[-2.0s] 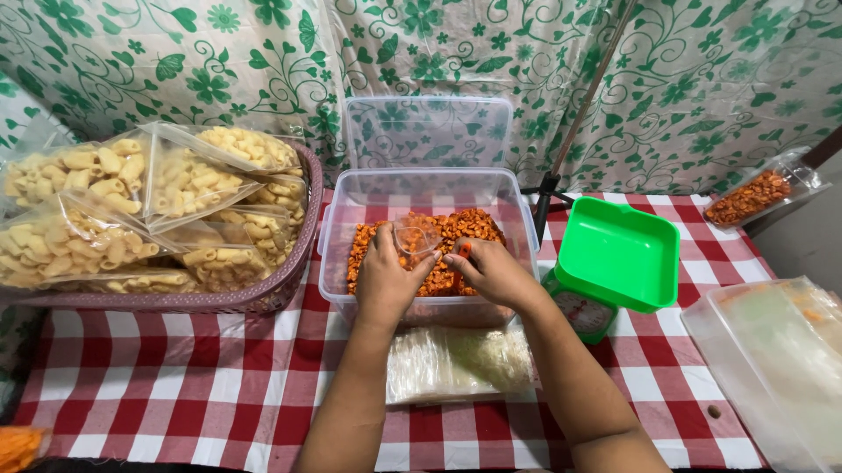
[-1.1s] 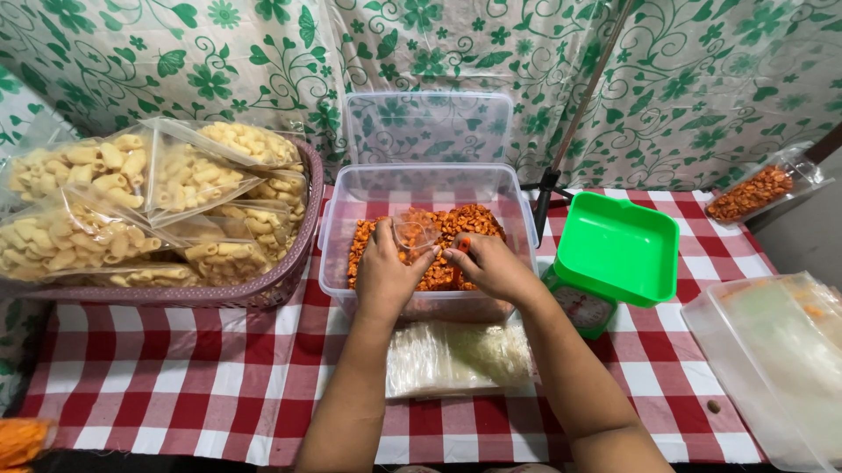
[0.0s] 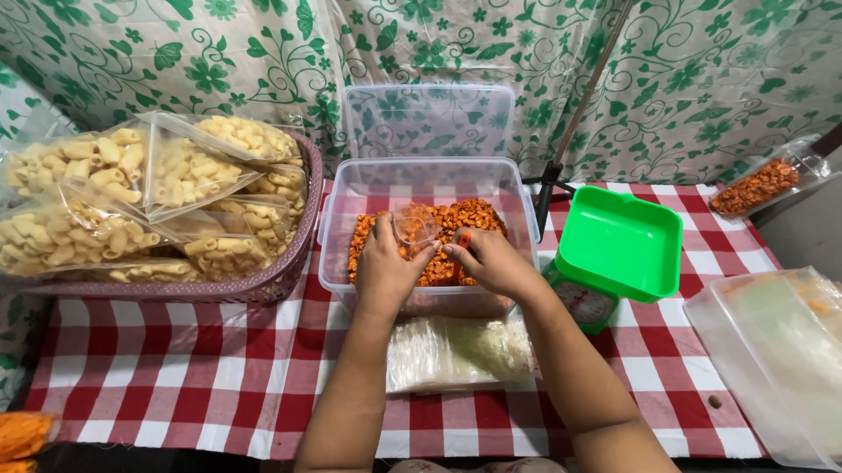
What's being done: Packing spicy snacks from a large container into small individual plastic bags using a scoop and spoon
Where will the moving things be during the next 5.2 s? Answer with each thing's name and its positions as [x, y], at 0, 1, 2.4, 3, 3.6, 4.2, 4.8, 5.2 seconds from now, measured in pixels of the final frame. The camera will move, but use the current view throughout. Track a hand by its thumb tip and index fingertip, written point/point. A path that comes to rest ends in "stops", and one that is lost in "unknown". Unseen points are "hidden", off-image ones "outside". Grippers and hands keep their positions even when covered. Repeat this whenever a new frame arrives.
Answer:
orange plastic spoon: [464, 239] [464, 239] [462, 237] [462, 238] [464, 238] [474, 232] [504, 222] [520, 158]
left hand: [436, 248]/[392, 219] [436, 248]/[392, 219] [432, 250]/[392, 219] [430, 249]/[394, 218] [434, 251]/[394, 220] [435, 242]/[395, 217] [438, 230]/[401, 195] [453, 229]/[423, 198]
right hand: [446, 245]/[453, 259] [446, 245]/[454, 259] [443, 245]/[451, 258] [444, 245]/[451, 257] [445, 244]/[453, 259] [461, 227]/[461, 236] [526, 177]/[521, 176] [551, 100]/[549, 108]

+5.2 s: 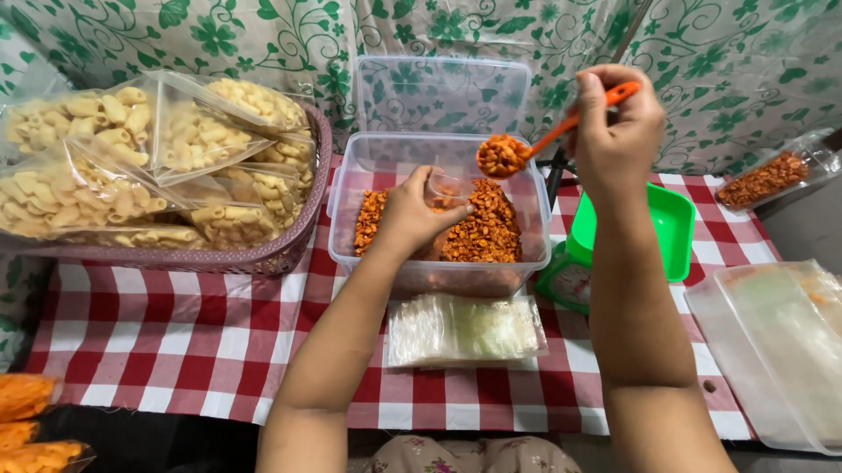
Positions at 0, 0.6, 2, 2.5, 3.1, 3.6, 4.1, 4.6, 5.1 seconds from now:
small clear plastic bag of spicy snacks: [445, 201] [444, 193] [397, 194] [416, 200] [424, 197] [403, 197] [406, 199] [417, 200] [431, 195]
orange plastic spoon: [549, 137] [472, 173] [468, 243] [547, 155] [490, 149] [459, 216] [463, 241] [531, 152] [466, 163]
left hand: [470, 208]/[439, 176] [465, 204]/[436, 177] [433, 192]/[390, 170] [454, 206]/[414, 178] [462, 202]/[422, 174] [443, 198]/[398, 178] [443, 202]/[401, 180] [460, 205]/[417, 179] [473, 204]/[430, 177]
right hand: [587, 76]/[583, 85] [463, 216]/[454, 205] [475, 215]/[471, 223] [602, 115]/[581, 123] [489, 198]/[478, 182] [464, 229]/[457, 222] [477, 206]/[471, 216] [582, 122]/[577, 116] [473, 201]/[461, 192]

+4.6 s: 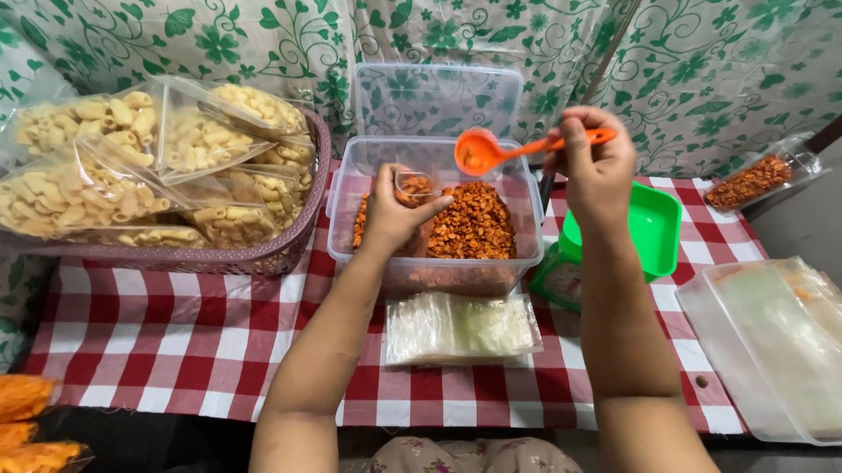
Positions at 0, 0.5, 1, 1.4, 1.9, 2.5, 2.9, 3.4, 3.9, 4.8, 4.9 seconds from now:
small clear plastic bag of spicy snacks: [414, 198] [428, 194] [405, 187] [381, 246] [388, 303] [380, 318] [374, 324] [368, 340] [366, 343] [363, 347] [363, 349]
orange plastic spoon: [524, 150] [461, 157] [469, 226] [457, 255] [479, 237] [487, 240] [494, 245] stops
left hand: [456, 203]/[415, 179] [469, 202]/[427, 177] [448, 187]/[406, 164] [427, 284]/[386, 218] [425, 334]/[394, 282] [418, 346]/[384, 299] [408, 335]/[372, 311] [388, 351]/[352, 328] [387, 375]/[367, 325] [384, 377]/[372, 349] [385, 377]/[373, 350]
right hand: [571, 121]/[567, 116] [468, 194]/[456, 186] [484, 231]/[474, 224] [478, 265]/[472, 264] [506, 252]/[489, 257] [514, 252]/[503, 255] [474, 352]/[458, 310] [371, 379]/[369, 310] [370, 355]/[361, 324] [365, 362]/[357, 335] [365, 362]/[357, 337]

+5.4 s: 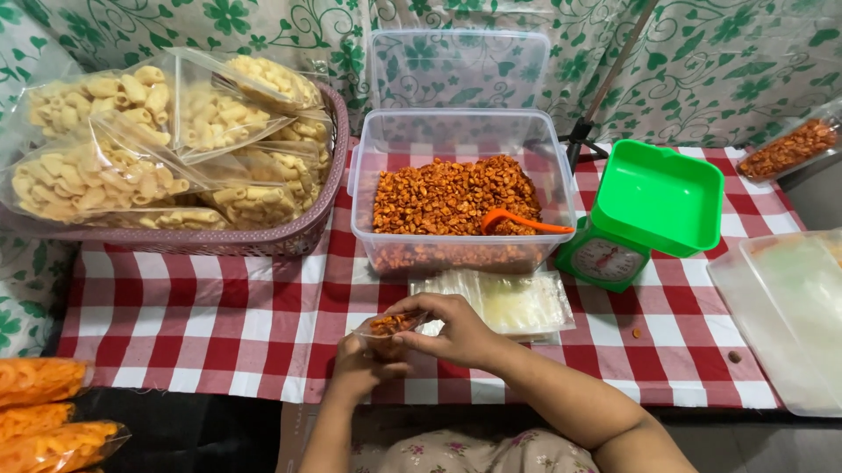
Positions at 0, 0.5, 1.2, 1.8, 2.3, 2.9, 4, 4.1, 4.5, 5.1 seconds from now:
small clear plastic bag of spicy snacks: [387, 328] [386, 327] [379, 319] [376, 310] [380, 315] [377, 310] [376, 298] [374, 302] [370, 311] [367, 316]
left hand: [407, 366]/[397, 326] [403, 348]/[394, 328] [408, 337]/[391, 310] [381, 322]/[371, 297] [376, 321]/[373, 296] [374, 325]/[369, 291] [367, 306]/[339, 276] [374, 314]/[338, 280] [418, 330]/[355, 282] [400, 344]/[365, 282]
right hand: [396, 340]/[387, 313] [391, 343]/[385, 311] [392, 326]/[392, 297] [396, 312]/[395, 296] [402, 310]/[406, 301] [398, 308]/[402, 298] [393, 307]/[397, 294] [397, 313]/[401, 299] [400, 332]/[394, 327] [539, 252]/[541, 226]

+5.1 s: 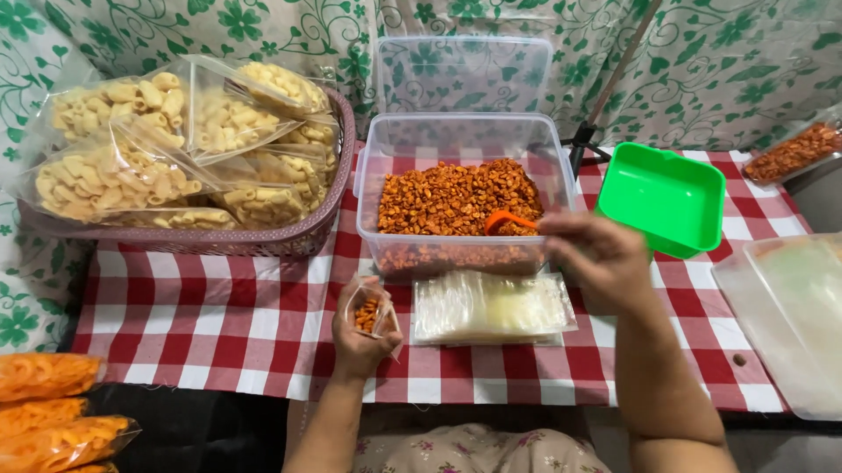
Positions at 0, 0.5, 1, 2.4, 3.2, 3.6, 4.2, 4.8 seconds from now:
small clear plastic bag of spicy snacks: [370, 314] [418, 285] [449, 269] [467, 246] [485, 245] [478, 246] stops
orange plastic spoon: [513, 221] [523, 223] [513, 220] [509, 209] hidden hidden [520, 200] [521, 196]
left hand: [402, 342]/[369, 281] [431, 320]/[431, 239] [453, 286]/[462, 213] [490, 230]/[501, 194] [510, 247]/[521, 207] [497, 234]/[517, 206] stops
right hand: [537, 250]/[539, 225] [562, 239]/[555, 229] [542, 233]/[537, 223] [496, 215]/[496, 223] [505, 218]/[503, 224] [507, 213]/[509, 225] [511, 207]/[513, 223] [511, 202]/[509, 219]

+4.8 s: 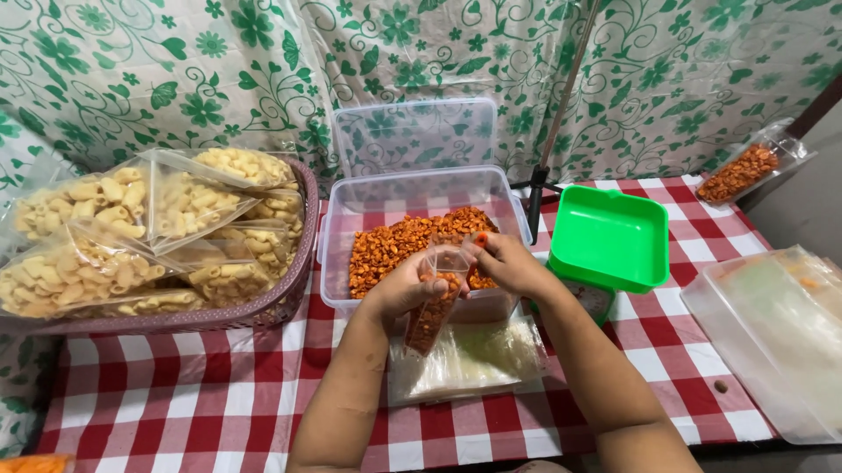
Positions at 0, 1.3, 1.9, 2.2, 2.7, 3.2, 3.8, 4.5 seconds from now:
right hand: [470, 249]/[471, 265] [473, 236]/[477, 237] [472, 244]/[475, 235] [469, 243]/[473, 235] [471, 251]/[467, 239] stops

